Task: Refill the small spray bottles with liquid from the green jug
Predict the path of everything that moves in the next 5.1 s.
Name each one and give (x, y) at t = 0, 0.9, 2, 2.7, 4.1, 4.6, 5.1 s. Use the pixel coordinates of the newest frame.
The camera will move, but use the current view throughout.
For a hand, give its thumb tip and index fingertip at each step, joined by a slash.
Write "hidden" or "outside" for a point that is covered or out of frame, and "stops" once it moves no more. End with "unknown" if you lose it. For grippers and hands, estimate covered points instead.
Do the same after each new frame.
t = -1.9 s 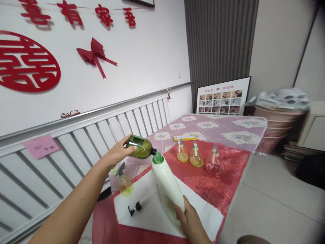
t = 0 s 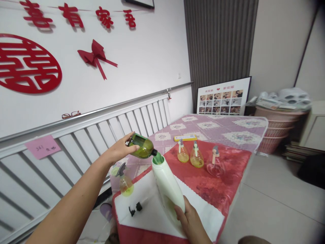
pale green detergent jug: (169, 189) (169, 189) (169, 188) hidden (150, 188) stops
dark green bottle: (141, 146) (145, 144) (128, 156) (111, 209) (132, 211) stops
black pump head: (136, 209) (136, 209) (136, 209) (136, 209) (136, 159) (137, 168) (135, 181)
left hand: (139, 145)/(135, 132) (146, 145)/(146, 129) (122, 157)/(122, 150) (106, 216)/(111, 209) (123, 219)/(131, 213) stops
right hand: (174, 202)/(172, 199) (175, 202)/(172, 199) (174, 203)/(175, 205) unknown

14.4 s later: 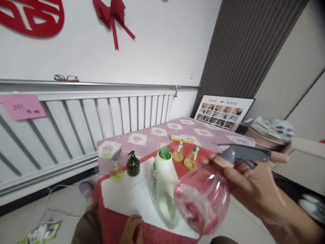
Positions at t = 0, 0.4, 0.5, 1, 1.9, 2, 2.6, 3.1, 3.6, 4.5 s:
clear pink spray bottle: (202, 199) (139, 234) (135, 228) (135, 223) (132, 226) (132, 226) (122, 227) (95, 232) (100, 228) hidden
grey and pink trigger spray head: (249, 157) (153, 197) (145, 197) (140, 193) (132, 188) (129, 186) (141, 159) (116, 177) (114, 187) (114, 183)
right hand: (221, 168)/(216, 159) (139, 212)/(141, 207) (132, 211)/(137, 209) unknown

